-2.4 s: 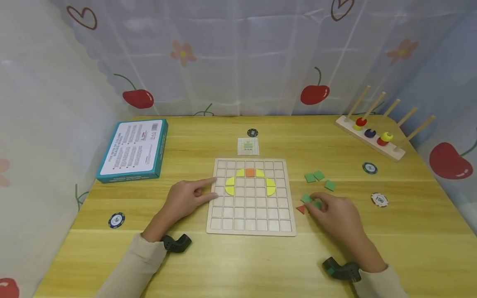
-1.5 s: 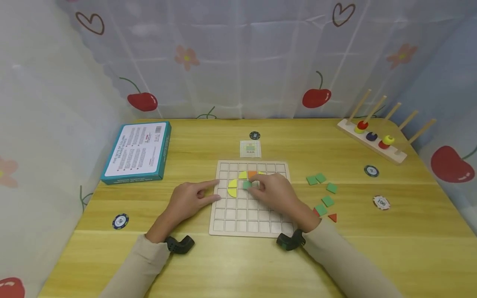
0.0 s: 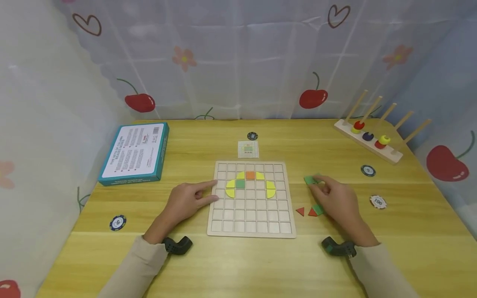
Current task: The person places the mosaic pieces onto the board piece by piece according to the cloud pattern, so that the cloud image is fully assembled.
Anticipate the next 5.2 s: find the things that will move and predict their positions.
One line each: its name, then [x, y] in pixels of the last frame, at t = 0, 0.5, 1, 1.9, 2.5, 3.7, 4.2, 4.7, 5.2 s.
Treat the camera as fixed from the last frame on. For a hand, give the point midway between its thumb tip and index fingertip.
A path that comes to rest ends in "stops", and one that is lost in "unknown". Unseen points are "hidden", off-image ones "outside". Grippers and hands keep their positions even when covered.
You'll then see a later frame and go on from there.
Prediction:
green square tile: [309, 180] [309, 180] [305, 178] [250, 184] stops
green square tile: [318, 178] [318, 178] [318, 178] [318, 178] [318, 178] [318, 179] [281, 186] [260, 183] [260, 184]
right hand: [312, 182] [311, 180] [307, 178] [252, 183] [256, 183] [322, 181] [285, 187] [264, 183] [264, 184]

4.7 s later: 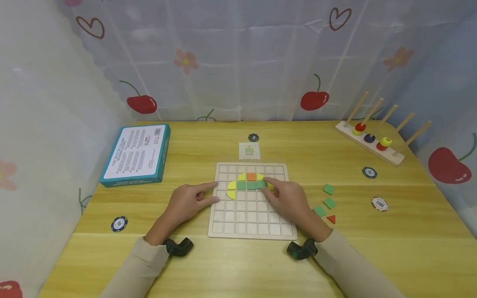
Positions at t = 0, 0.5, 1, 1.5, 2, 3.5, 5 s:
green square tile: [329, 190] [329, 190] [329, 190] [329, 189] [323, 185] [261, 195] [263, 194]
right hand: [265, 184] [265, 186] [291, 184] [334, 191] [325, 188] [263, 197] [330, 203]

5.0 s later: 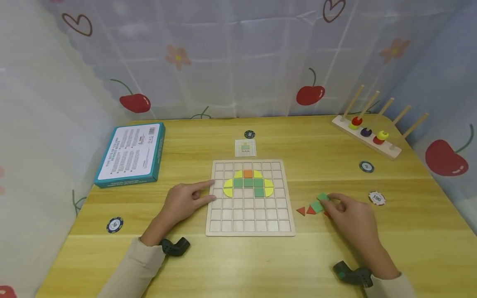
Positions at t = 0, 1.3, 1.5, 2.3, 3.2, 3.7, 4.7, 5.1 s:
green square tile: [323, 198] [262, 205] [248, 198] [248, 193] stops
green square tile: [317, 207] [317, 207] [317, 207] [317, 207] [315, 207] [315, 206] [254, 205] [239, 195]
right hand: [326, 199] [266, 205] [253, 198] [251, 195] [314, 201] [317, 207] [254, 207] [239, 196]

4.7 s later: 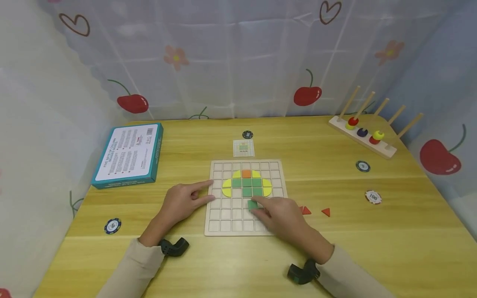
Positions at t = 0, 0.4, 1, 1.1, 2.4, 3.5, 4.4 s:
green square tile: [253, 204] [237, 194] stops
red triangle tile: [326, 212] [326, 212] [326, 212] [326, 212] [325, 212] [286, 213] [235, 205]
right hand: [253, 206] [237, 196] [236, 194] [236, 194] [313, 208] [289, 214] [237, 206]

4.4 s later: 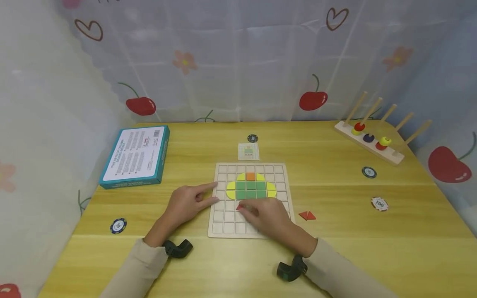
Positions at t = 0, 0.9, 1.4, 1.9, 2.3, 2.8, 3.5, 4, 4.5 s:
red triangle tile: [311, 216] [311, 216] [311, 216] [302, 211] [262, 210] [251, 206] stops
right hand: [241, 209] [313, 216] [311, 218] [302, 215] [264, 212] [253, 206] [254, 209] [293, 212] [303, 214]

